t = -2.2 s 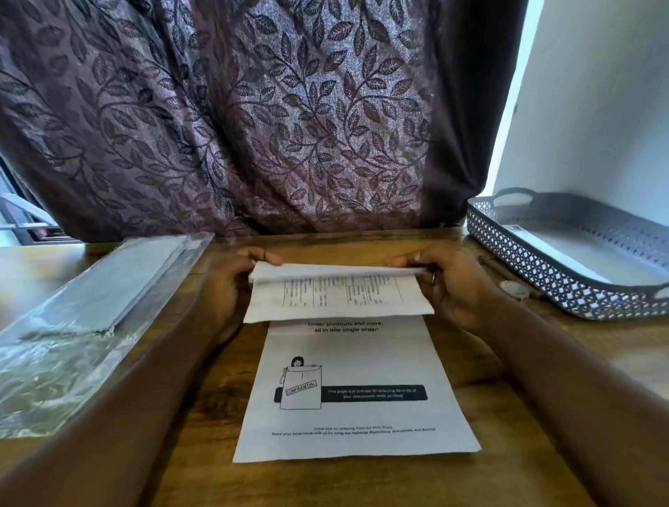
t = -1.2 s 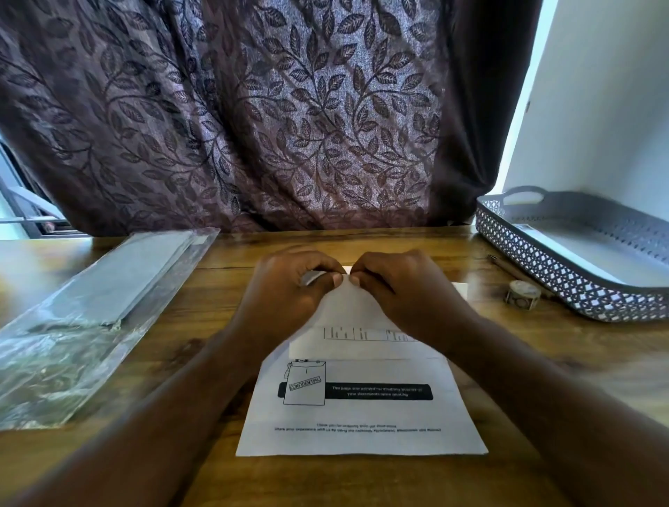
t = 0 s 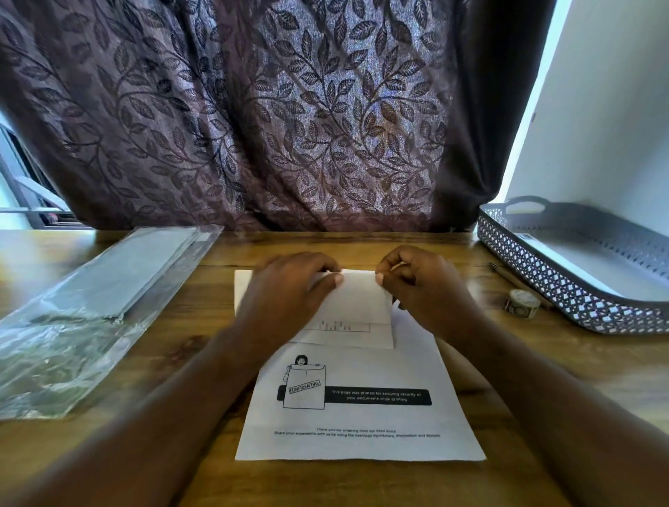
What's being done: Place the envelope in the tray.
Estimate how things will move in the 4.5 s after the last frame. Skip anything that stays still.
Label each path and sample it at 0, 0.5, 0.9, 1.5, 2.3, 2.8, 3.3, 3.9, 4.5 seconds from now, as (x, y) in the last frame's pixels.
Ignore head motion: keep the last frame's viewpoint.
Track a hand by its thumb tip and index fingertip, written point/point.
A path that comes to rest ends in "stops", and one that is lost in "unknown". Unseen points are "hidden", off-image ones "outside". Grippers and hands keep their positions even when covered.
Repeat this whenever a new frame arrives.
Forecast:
folded white paper: (332, 308) (331, 306) (356, 292) (355, 280) (354, 255) (370, 255) (410, 240) (380, 249) (351, 249)
left hand: (338, 271)/(337, 270) (335, 267)/(335, 271) (297, 256)/(293, 263) (299, 255)/(309, 251) (279, 233)/(299, 241) (324, 271)/(330, 255) (361, 273)/(363, 262) (341, 270)/(340, 253) (310, 255)/(316, 252)
right hand: (379, 273)/(381, 276) (384, 271)/(385, 273) (413, 261)/(413, 266) (420, 252)/(421, 256) (404, 263)/(396, 253) (423, 235)/(417, 238) (374, 259)/(360, 248) (450, 222)/(427, 221) (415, 249)/(407, 246)

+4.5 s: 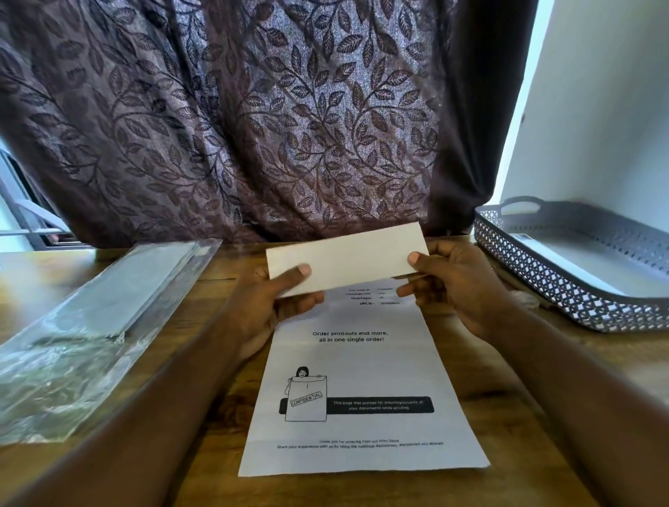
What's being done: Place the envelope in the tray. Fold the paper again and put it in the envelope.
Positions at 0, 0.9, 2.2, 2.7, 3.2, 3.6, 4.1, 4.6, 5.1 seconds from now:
folded white paper: (347, 259) (321, 247) (356, 302) (334, 317) stops
white envelope with yellow flap strip: (119, 290) (119, 290) (119, 290) (119, 290) (119, 290) (119, 290) (119, 290) (108, 289) (78, 294)
left hand: (307, 267)/(313, 262) (282, 242)/(289, 234) (291, 271)/(283, 286) (269, 290)/(271, 296) outside (13, 392)/outside (4, 388)/outside (1, 391)/outside outside
right hand: (411, 256)/(404, 253) (383, 269)/(372, 257) (415, 287)/(418, 286) (368, 280)/(366, 284) (14, 441)/outside (17, 421)/(45, 384) (29, 373)/(44, 349) (21, 365)/(22, 355) outside

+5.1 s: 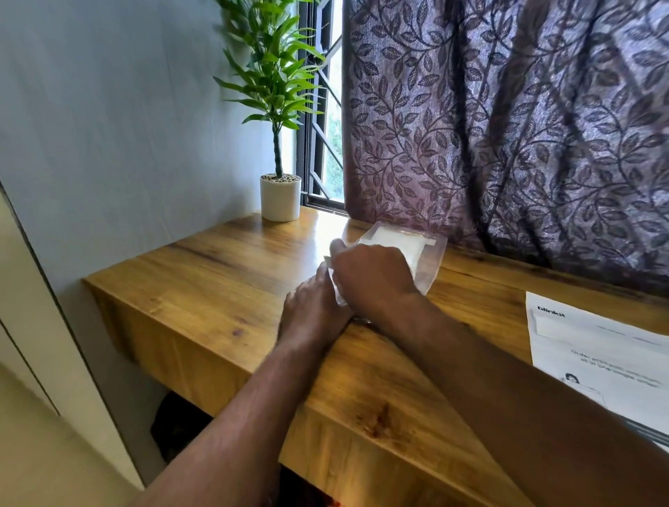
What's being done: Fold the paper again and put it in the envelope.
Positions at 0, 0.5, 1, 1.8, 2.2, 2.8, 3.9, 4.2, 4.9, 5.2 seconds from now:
white envelope with yellow flap strip: (391, 251) (380, 232) (513, 201) (552, 248) (556, 331) (546, 343) (538, 360) (536, 365) (539, 369) (551, 364)
left hand: (362, 292)/(335, 267) (364, 301)/(331, 262) (433, 208)/(435, 193) (546, 219)/(530, 204) (528, 281)/(523, 280) (511, 287)/(513, 287) (568, 306)/(560, 315) (581, 310)/(555, 316) (578, 309)/(560, 316) (599, 298)/(573, 307)
right hand: (344, 264)/(341, 249) (407, 173)/(394, 158) (664, 86)/(639, 78) outside outside outside outside outside outside outside

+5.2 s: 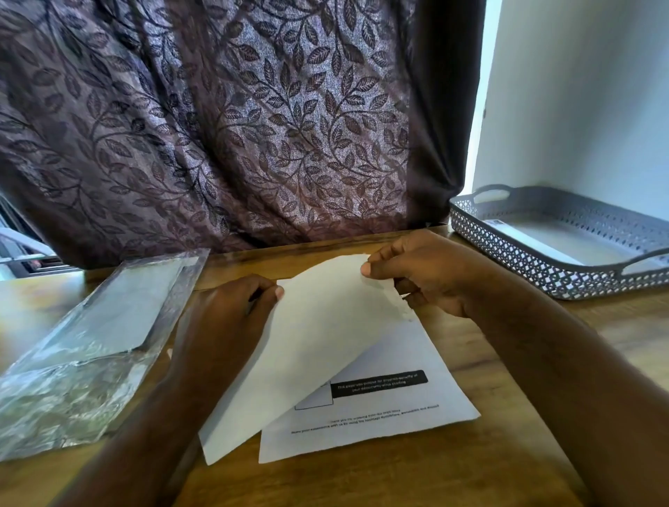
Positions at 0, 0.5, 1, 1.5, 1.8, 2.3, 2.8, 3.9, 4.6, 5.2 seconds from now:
folded white paper: hidden hidden hidden hidden hidden hidden (372, 296) (413, 227) (383, 237) (371, 279)
white envelope with yellow flap strip: (308, 345) (310, 338) (298, 329) (272, 323) (259, 315) (268, 310) (253, 305) (247, 301) (247, 295) (276, 297)
left hand: (278, 280)/(274, 295) (277, 284)/(274, 293) (304, 306)/(279, 265) (344, 347)/(322, 248) (319, 321)/(299, 238) (316, 324)/(286, 237) (304, 319)/(265, 236) (309, 312)/(254, 232) (307, 307)/(251, 227) (330, 317)/(291, 234)
right hand: (360, 272)/(363, 274) (366, 286)/(358, 286) (363, 273)/(345, 288) (349, 253)/(329, 265) (350, 245)/(326, 260) (347, 271)/(348, 271) (380, 286)/(388, 279) (442, 221)/(439, 213) (434, 219)/(432, 214) (360, 254)/(373, 255)

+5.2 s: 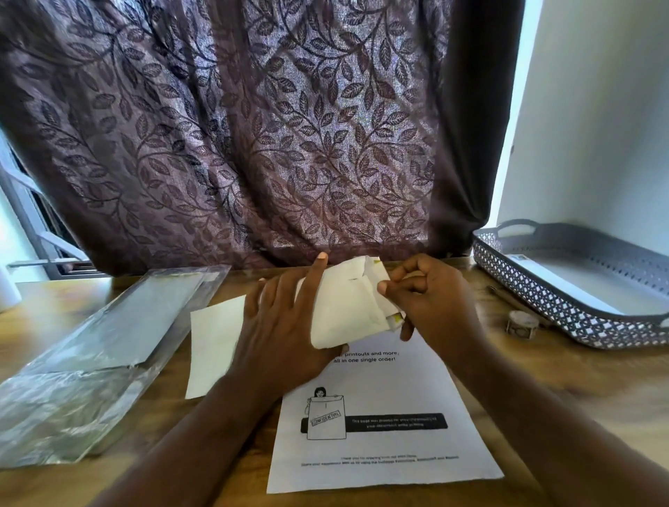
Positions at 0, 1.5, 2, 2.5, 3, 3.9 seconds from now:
white envelope with yellow flap strip: (295, 322) (289, 328) (301, 322) (326, 367) (366, 408) (353, 413)
left hand: (348, 346)/(314, 260) (350, 346)/(320, 265) (311, 293)/(289, 252) (320, 314)/(325, 305) (360, 318)/(370, 315) (359, 310)/(359, 316)
right hand: (382, 285)/(395, 287) (397, 264)/(402, 262) (369, 304)/(371, 287) (401, 283)/(407, 269) (391, 293)/(385, 304) (371, 319)/(369, 308)

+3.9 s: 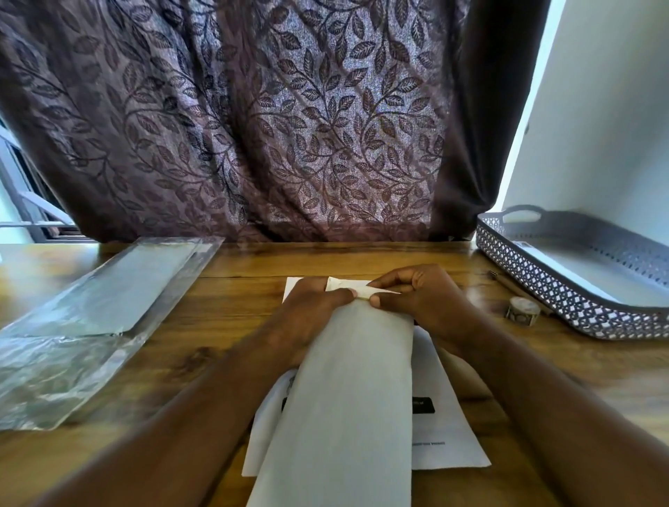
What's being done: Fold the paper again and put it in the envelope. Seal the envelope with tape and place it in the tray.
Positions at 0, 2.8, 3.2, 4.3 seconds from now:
white envelope with yellow flap strip: (345, 392) (376, 317) (372, 358) (374, 364)
left hand: (357, 288)/(356, 294) (317, 295)/(318, 294) (317, 300)/(308, 288) (387, 315)/(389, 291)
right hand: (369, 298)/(367, 286) (398, 259)/(388, 260) (391, 301)/(388, 301) (509, 305)/(512, 312)

